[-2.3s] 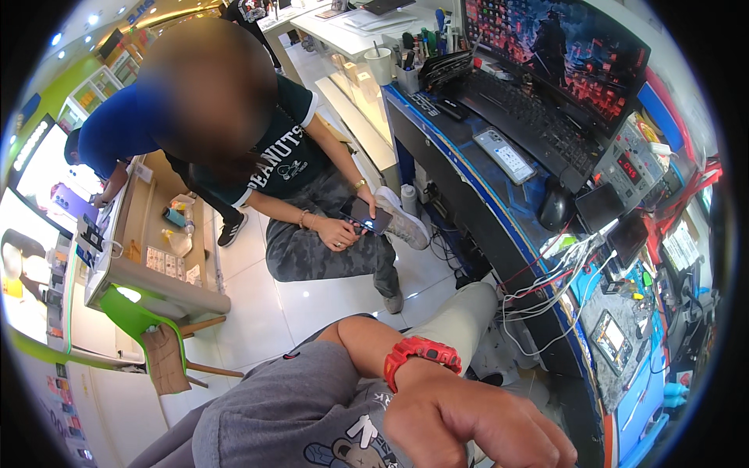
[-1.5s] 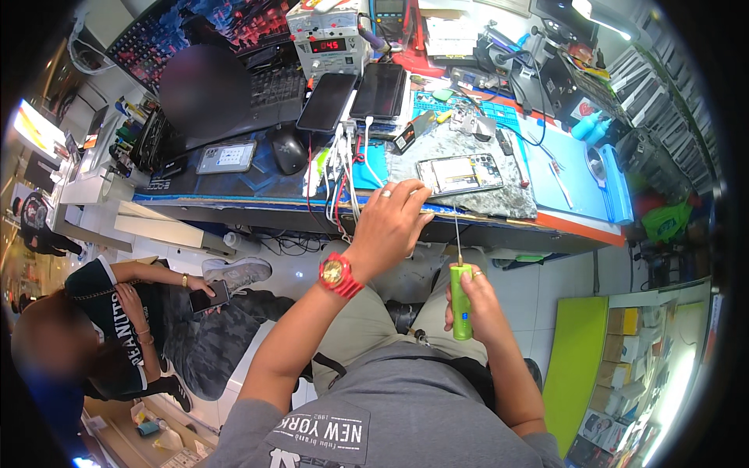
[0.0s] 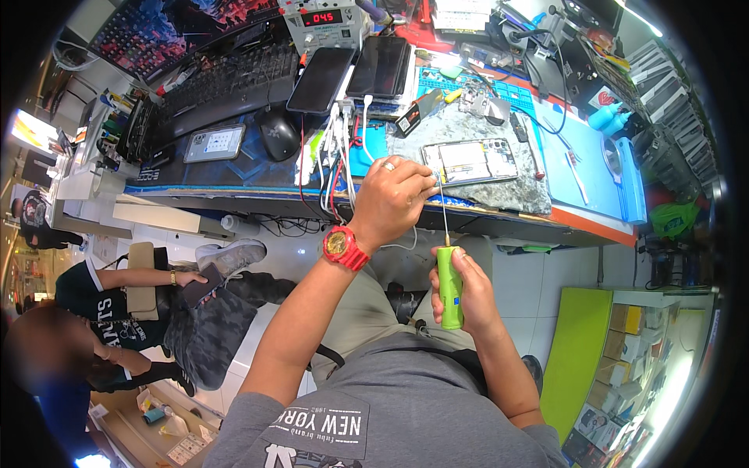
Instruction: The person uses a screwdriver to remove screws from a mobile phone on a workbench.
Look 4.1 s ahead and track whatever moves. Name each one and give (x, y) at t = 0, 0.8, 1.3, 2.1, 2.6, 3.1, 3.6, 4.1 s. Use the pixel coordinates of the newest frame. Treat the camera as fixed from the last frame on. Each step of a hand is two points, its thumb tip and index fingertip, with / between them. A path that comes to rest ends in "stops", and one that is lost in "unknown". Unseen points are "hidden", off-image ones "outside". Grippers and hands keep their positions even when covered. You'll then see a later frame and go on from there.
green-handled screwdriver tool: hidden (451, 281) (449, 281) (474, 296) (485, 300) (448, 281) (450, 280) (467, 276)
left hand: (432, 191)/(432, 183) (433, 191)/(433, 185) (432, 192)/(431, 187) (421, 194)/(441, 184) (428, 192)/(449, 182) (431, 194)/(439, 183) stops

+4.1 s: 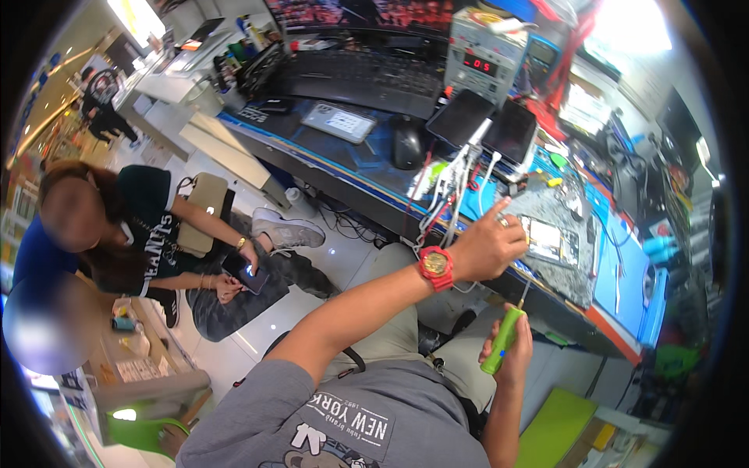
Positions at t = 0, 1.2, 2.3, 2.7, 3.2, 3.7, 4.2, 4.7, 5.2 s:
right hand: (526, 316)/(506, 305) (507, 311)/(490, 307) unknown

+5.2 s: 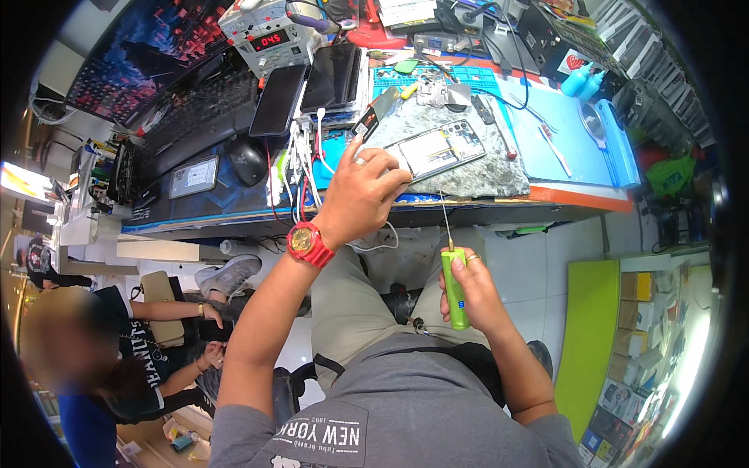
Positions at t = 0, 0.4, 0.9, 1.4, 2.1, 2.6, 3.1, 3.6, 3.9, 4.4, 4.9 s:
green-handled screwdriver tool: (454, 282) (469, 258) (464, 235) (445, 198) (437, 202) (442, 206) (434, 275) (432, 276) (434, 275) (456, 262) (469, 263)
right hand: (455, 259)/(442, 257) (455, 243)/(458, 232) (449, 220)/(454, 209) (429, 213)/(433, 185) (423, 215)/(425, 183) (427, 217)/(434, 187) (429, 249)/(421, 252) (428, 250)/(420, 255) (431, 246)/(423, 252) (445, 250)/(445, 238) (459, 249)/(460, 234)

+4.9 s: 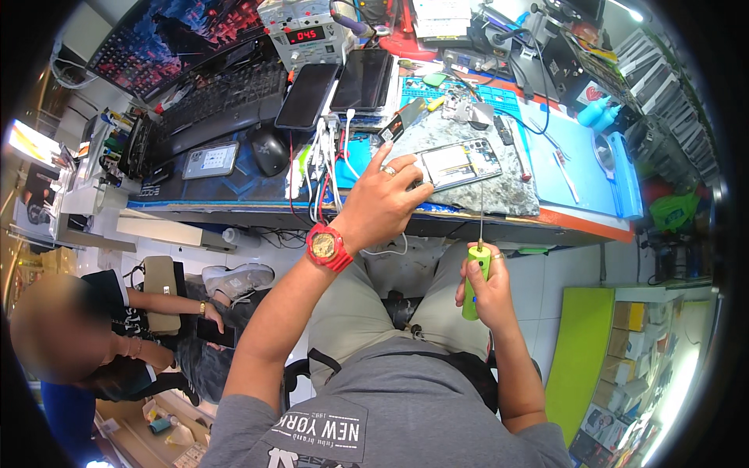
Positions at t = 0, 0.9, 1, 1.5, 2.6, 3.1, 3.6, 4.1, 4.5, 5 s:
green-handled screwdriver tool: (476, 275) (500, 255) (500, 247) (464, 227) (464, 235) (486, 255) (445, 299) stops
opened phone with exposed internals: (453, 166) (452, 166) (458, 164) (445, 176) (433, 187) (436, 161) stops
left hand: (418, 199)/(428, 189) (435, 200)/(432, 186) (433, 202)/(431, 188) (414, 220)/(422, 205) (420, 235)/(432, 228) (447, 210)/(449, 196) (435, 210)/(434, 204) (438, 209)/(434, 204) stops
right hand: (469, 260)/(470, 247) (497, 231)/(500, 216) (492, 229)/(497, 211) (445, 224)/(459, 201) (448, 234)/(463, 199) (484, 237)/(482, 223) (448, 274)/(433, 272) (453, 271)/(435, 271) stops

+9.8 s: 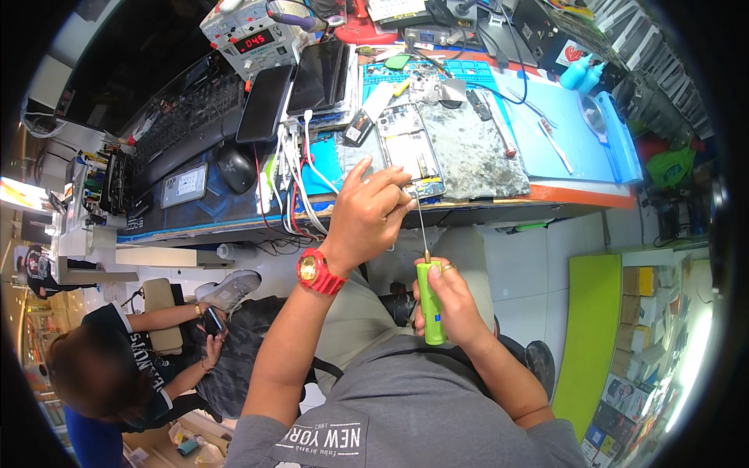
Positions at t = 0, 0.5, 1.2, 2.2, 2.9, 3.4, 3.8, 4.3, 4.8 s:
green-handled screwdriver tool: (429, 297) (432, 295) (434, 294) (440, 293) (433, 295) (457, 290) (441, 296) (440, 296) hidden
right hand: (434, 265)/(415, 266) (437, 262)/(418, 267) (440, 259)/(420, 264) (448, 258)/(428, 260) (439, 261)/(416, 266) (458, 262)/(443, 257) (442, 262)/(423, 267) (444, 262)/(422, 267) unknown

